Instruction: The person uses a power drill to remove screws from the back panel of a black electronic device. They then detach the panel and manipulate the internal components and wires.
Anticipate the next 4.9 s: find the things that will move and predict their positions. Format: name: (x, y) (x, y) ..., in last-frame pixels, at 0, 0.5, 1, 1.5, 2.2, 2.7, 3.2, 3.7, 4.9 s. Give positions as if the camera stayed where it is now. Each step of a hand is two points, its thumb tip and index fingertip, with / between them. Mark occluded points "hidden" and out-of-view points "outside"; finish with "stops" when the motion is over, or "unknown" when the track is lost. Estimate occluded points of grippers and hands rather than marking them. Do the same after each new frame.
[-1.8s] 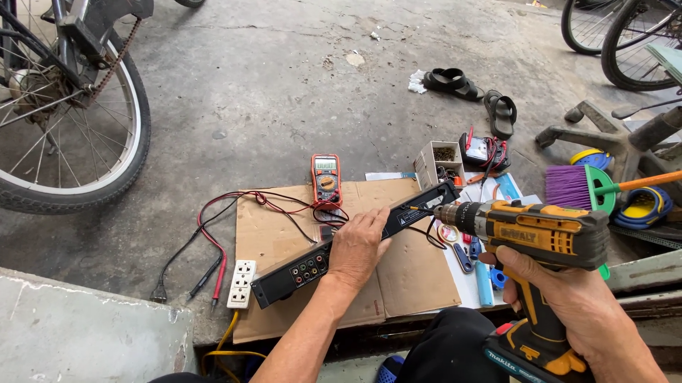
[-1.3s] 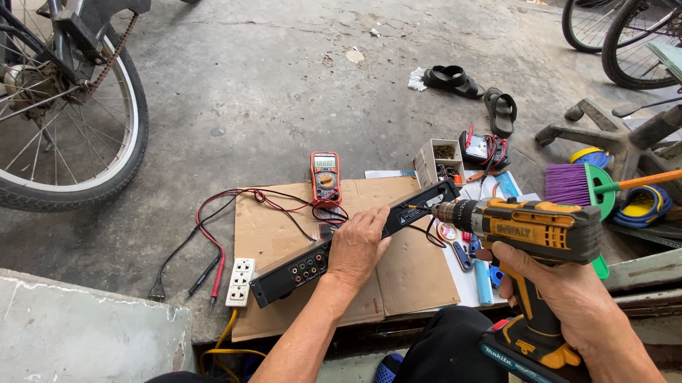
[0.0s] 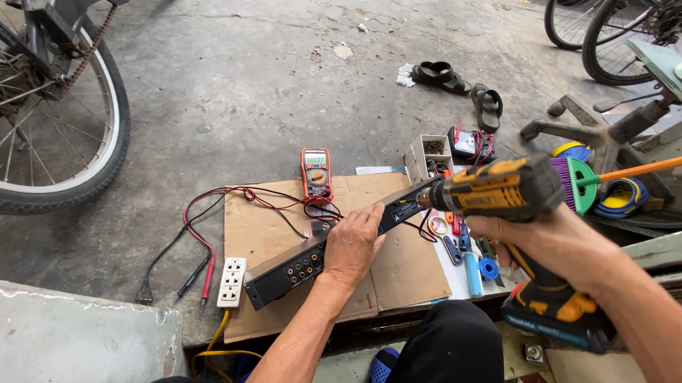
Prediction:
yellow and black cordless drill: (508, 204) (507, 184) (502, 186) (504, 189) (545, 181) (629, 280) (601, 246) (590, 238) (589, 208)
black DVD player: (350, 240) (346, 240) (346, 242) (347, 243) (353, 245) (343, 250) (337, 247) stops
left hand: (381, 239)/(379, 203) (381, 238)/(378, 201) (382, 239)/(380, 204) (382, 240)/(380, 205) (384, 246)/(386, 211) (387, 250)/(399, 213) (421, 231)/(443, 198) stops
right hand: (471, 224)/(465, 219) (472, 202)/(466, 199) (465, 208)/(468, 214) (466, 212)/(454, 203) (515, 213)/(505, 194) (592, 280)/(579, 256) (566, 254)/(553, 236) (558, 246)/(550, 215) (556, 234)/(545, 222)

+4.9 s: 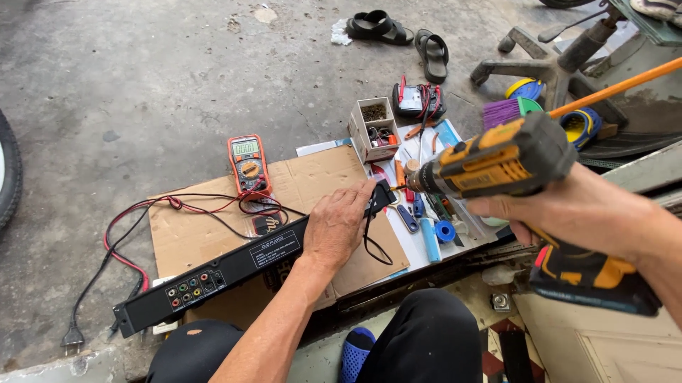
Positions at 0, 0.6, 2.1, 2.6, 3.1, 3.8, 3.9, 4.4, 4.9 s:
yellow and black cordless drill: (511, 172) (499, 155) (505, 127) (529, 274) (475, 239) (562, 261) (548, 268) (319, 320) (310, 318)
black DVD player: (261, 257) (259, 260) (259, 261) (259, 246) (265, 239) (303, 231) (300, 235) (291, 247) (286, 250)
left hand: (358, 215)/(372, 180) (359, 207)/(371, 180) (357, 216)/(373, 180) (311, 241)/(309, 193) (195, 294)/(151, 259) (219, 276)/(175, 259) (195, 281)/(171, 266) (128, 309)/(165, 270) (138, 302)/(161, 273)
right hand: (477, 210)/(471, 193) (463, 195)/(468, 203) (490, 175)/(485, 168) (493, 263)/(497, 274) (456, 237)/(456, 237) (529, 259)/(524, 234) (516, 273)/(503, 249) (294, 331)/(290, 300) (280, 331)/(280, 299)

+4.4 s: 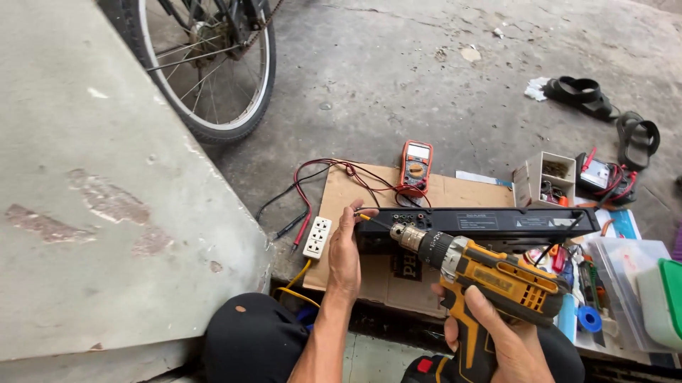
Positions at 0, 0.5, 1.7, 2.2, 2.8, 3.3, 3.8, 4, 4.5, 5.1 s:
yellow and black cordless drill: (492, 289) (483, 284) (488, 281) (489, 266) (497, 252) (483, 243) (439, 184) (422, 169) (413, 166) (407, 167)
left hand: (345, 211)/(365, 201) (352, 210)/(361, 202) (352, 210)/(367, 211) (353, 211)/(369, 209) (349, 224)/(361, 198) (351, 225)/(361, 200) (388, 232)/(351, 199) (385, 225)/(352, 197) stops
right hand: (474, 284)/(462, 265) (459, 278)/(453, 261) (456, 283)/(449, 258) (460, 274)/(446, 259) (463, 270)/(457, 262) (448, 262)/(446, 257) (417, 231)/(406, 190) (396, 217)/(388, 199) (392, 216)/(383, 203) (387, 217)/(381, 207)

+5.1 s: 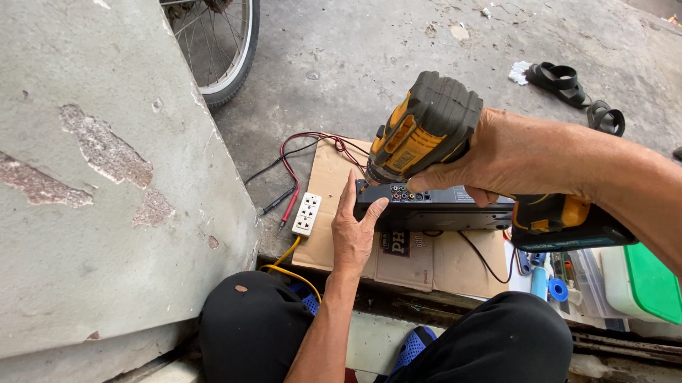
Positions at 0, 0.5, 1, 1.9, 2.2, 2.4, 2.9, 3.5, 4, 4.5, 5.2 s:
yellow and black cordless drill: (433, 134) (431, 130) (431, 132) (448, 127) outside outside (609, 299) (609, 292) outside outside hidden
black DVD player: (465, 206) (464, 206) (463, 206) (461, 206) (450, 204) (458, 203) (439, 212) (437, 208) (451, 201) (478, 195) (478, 195)
left hand: (385, 200)/(351, 170) (384, 199)/(350, 170) (384, 200)/(350, 170) (385, 201)/(353, 175) (373, 194)/(353, 174) (369, 193)/(353, 176) (360, 200)/(352, 187) (364, 196)/(354, 181) (396, 181)/(392, 175) (511, 187)/(502, 164) (445, 180)/(452, 164)
right hand: (411, 186)/(397, 178) (411, 184)/(397, 172) (415, 184)/(400, 173) (434, 183)/(418, 161) (640, 260)/(625, 212) (673, 316)/outside (592, 287)/(589, 289) (591, 280)/(590, 281) outside (667, 303)/(663, 262) unknown

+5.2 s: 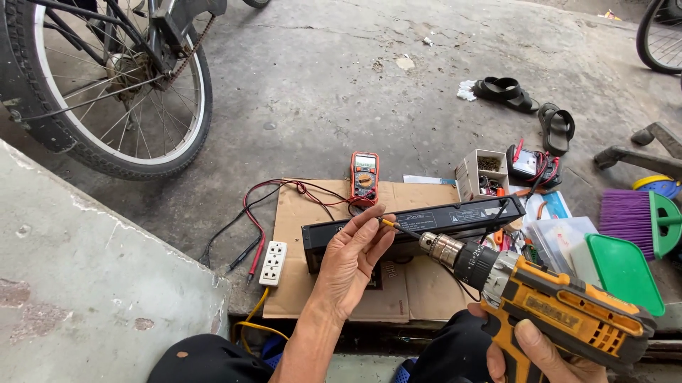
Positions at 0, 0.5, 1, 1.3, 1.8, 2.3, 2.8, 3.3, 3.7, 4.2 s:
yellow and black cordless drill: hidden hidden (548, 324) (543, 326) (549, 334) (535, 341) (527, 340) (528, 342) (576, 292) (527, 261)
left hand: (373, 224)/(381, 206) (372, 223)/(381, 211) (368, 228)/(375, 215) (362, 225)/(373, 224) (371, 237)/(375, 250) (366, 243)/(377, 248) (360, 242)/(369, 251) (366, 245)/(379, 249) (327, 194)/(329, 209) (334, 213)/(324, 230)

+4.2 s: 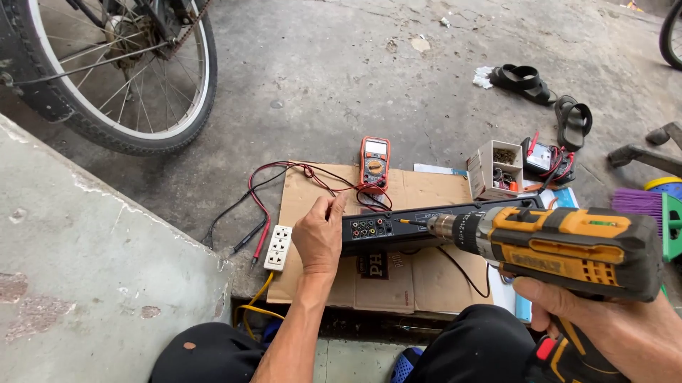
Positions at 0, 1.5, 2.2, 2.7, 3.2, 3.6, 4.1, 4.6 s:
yellow and black cordless drill: (559, 262) (525, 244) (482, 186) (484, 182) (472, 185) (462, 202) (627, 310) outside
black DVD player: (426, 226) (417, 228) (415, 231) (417, 231) (418, 233) (419, 238) (430, 235) (435, 242)
left hand: (347, 199)/(335, 216) (347, 200)/(335, 217) (345, 199)/(336, 216) (345, 198)/(336, 216) (346, 201)/(336, 218) (347, 202)/(335, 218) (336, 200)/(341, 214) (327, 205)/(336, 219)
right hand: (519, 279)/(515, 279) (489, 258)/(485, 261) (450, 228)/(453, 231) (454, 227)/(447, 219) (446, 230)/(434, 211) (438, 247)/(418, 214) (577, 327)/(578, 331) outside

